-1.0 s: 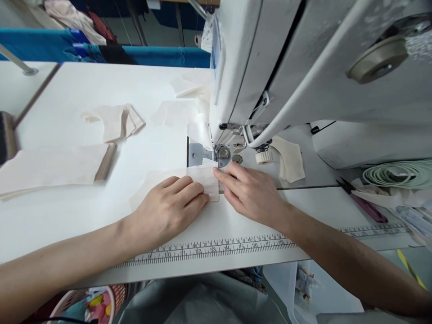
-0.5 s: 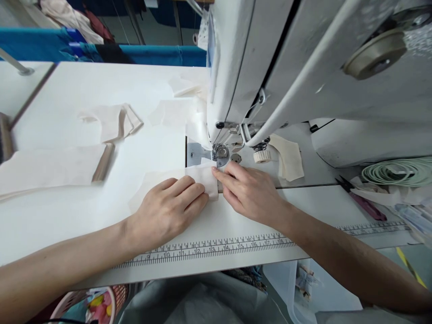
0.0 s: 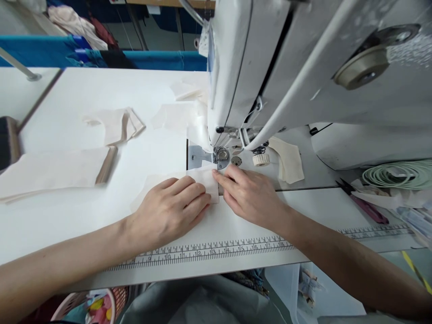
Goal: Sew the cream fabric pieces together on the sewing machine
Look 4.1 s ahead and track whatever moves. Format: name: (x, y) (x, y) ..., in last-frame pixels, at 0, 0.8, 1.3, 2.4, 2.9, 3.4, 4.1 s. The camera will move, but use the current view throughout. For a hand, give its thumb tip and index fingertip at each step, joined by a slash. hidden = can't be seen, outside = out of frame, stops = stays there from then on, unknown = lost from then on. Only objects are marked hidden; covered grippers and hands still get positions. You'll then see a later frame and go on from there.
large cream fabric panel: (177, 184) (187, 189) (187, 188) (180, 192) stops
small curved cream fabric piece: (289, 160) (289, 160) (289, 160) (292, 157) (293, 155) (296, 159) (343, 204)
left hand: (207, 201)/(208, 197) (201, 170)/(205, 168) (200, 171)/(206, 167) (290, 186)/(291, 184) (301, 170)/(292, 174) (303, 161)/(294, 158) (338, 227)/(376, 209)
right hand: (226, 183)/(213, 172) (228, 185)/(214, 175) (229, 184)/(214, 175) (309, 168)/(301, 173) (312, 166)/(303, 170) (330, 146)/(319, 147) outside/(397, 235)

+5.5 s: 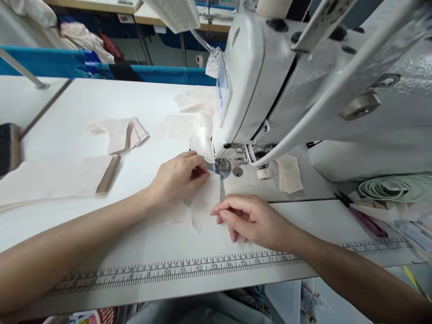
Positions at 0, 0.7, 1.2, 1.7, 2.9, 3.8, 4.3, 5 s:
large cream fabric panel: (178, 207) (178, 207) (178, 207) (177, 200) (177, 190) (175, 187) (176, 187) (181, 188)
small curved cream fabric piece: (205, 198) (204, 198) (205, 200) (205, 201) (204, 189) (206, 186) (208, 184) (212, 187)
left hand: (204, 173)/(204, 175) (205, 174)/(203, 176) (204, 174)/(202, 176) (210, 186)/(214, 177) (212, 197)/(214, 178) (212, 196)/(214, 179) (212, 192)/(217, 175) (214, 206)/(218, 187)
right hand: (220, 213)/(213, 219) (217, 210)/(214, 218) (223, 201)/(216, 186) (219, 202)/(216, 189) (222, 193)/(217, 180) (222, 191)/(218, 179) (240, 165)/(242, 168) (233, 187)/(227, 186)

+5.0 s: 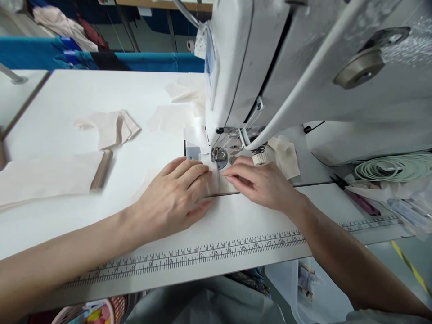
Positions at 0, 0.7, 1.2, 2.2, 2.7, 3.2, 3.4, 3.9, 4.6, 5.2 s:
left hand: (212, 196)/(215, 177) (207, 198)/(208, 196) (206, 193)/(210, 191) (210, 192)/(211, 190) (207, 190)/(212, 190) (208, 192)/(211, 191) (209, 191)/(211, 191) (210, 192)/(211, 192) (208, 194)/(213, 192) (211, 196)/(214, 193)
right hand: (230, 176)/(224, 176) (227, 187)/(225, 192) (224, 189)/(223, 190) (232, 195)/(228, 198) (231, 197)/(226, 197) (232, 197)/(230, 201) (232, 198)/(229, 201) (230, 201)/(223, 199) (231, 200)/(223, 198) (232, 199)/(228, 199)

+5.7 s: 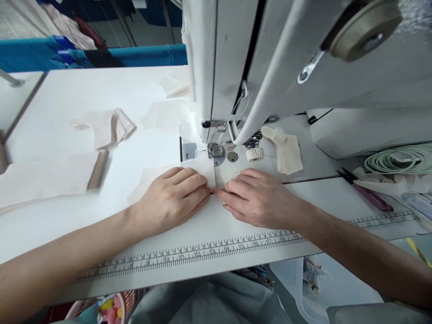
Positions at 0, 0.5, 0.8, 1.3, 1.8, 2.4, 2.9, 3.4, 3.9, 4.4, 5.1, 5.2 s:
left hand: (206, 194)/(209, 192) (204, 191)/(209, 188) (205, 192)/(207, 193) (206, 191)/(210, 190) (205, 193)/(207, 192) (205, 193)/(208, 192) (204, 194)/(207, 193) (205, 195)/(206, 193) (207, 195)/(206, 195) (209, 201)/(211, 196) (211, 205)/(214, 196) (211, 205)/(214, 196)

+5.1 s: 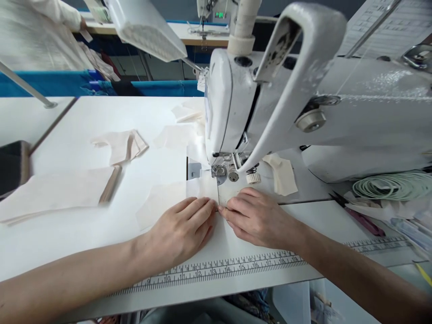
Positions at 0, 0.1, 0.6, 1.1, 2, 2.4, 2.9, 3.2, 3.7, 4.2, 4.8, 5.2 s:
large cream fabric panel: (177, 197) (177, 197) (177, 194) (178, 184) (175, 176) (174, 175) (174, 176) (159, 157) (161, 176) stops
small curved cream fabric piece: (205, 190) (205, 189) (205, 186) (203, 177) (198, 166) (197, 163) (198, 162) (191, 151) (193, 163) stops
small curved cream fabric piece: (117, 146) (117, 146) (117, 146) (117, 146) (117, 146) (117, 146) (117, 146) (117, 146) (117, 146) (114, 148) (115, 150) (190, 212)
left hand: (214, 222)/(217, 213) (214, 222)/(217, 213) (214, 218)/(216, 210) (212, 207)/(219, 195) (207, 194)/(213, 181) (206, 190)/(212, 177) (207, 190)/(212, 176) (196, 176)/(204, 162) (147, 134)/(152, 134) (115, 155)/(116, 157) (108, 151)/(111, 154) (182, 213)/(190, 214)
right hand: (229, 218)/(219, 213) (229, 218)/(218, 213) (228, 214)/(218, 209) (227, 202)/(218, 193) (227, 192)/(220, 181) (234, 175)/(235, 181) (235, 171)/(242, 181) (242, 176)/(241, 179) (240, 186)/(229, 179) (238, 188)/(228, 181) (238, 188)/(227, 182) (237, 190)/(227, 187)

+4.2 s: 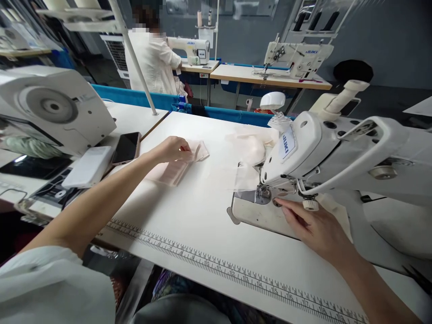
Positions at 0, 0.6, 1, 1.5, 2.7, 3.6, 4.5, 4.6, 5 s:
small curved cream fabric piece: (189, 149) (189, 151) (239, 215) (247, 226) (250, 215) stops
large cream fabric panel: (162, 172) (162, 172) (162, 172) (162, 172) (153, 175) (159, 184) (192, 235) (189, 245) (216, 245)
left hand: (190, 154)/(188, 156) (189, 151)/(187, 153) (236, 212)/(238, 217) (240, 242)/(246, 216) (167, 177)/(164, 177) (179, 184)/(176, 189) (195, 281)/(207, 258) (190, 281)/(204, 276) (234, 237)/(232, 246)
right hand: (286, 211)/(274, 202) (286, 212)/(273, 203) (284, 213)/(272, 208) (255, 235)/(249, 215) (270, 221)/(261, 210) (273, 222)/(263, 209) (263, 250)/(248, 242) (256, 278)/(241, 277) (253, 281)/(235, 274)

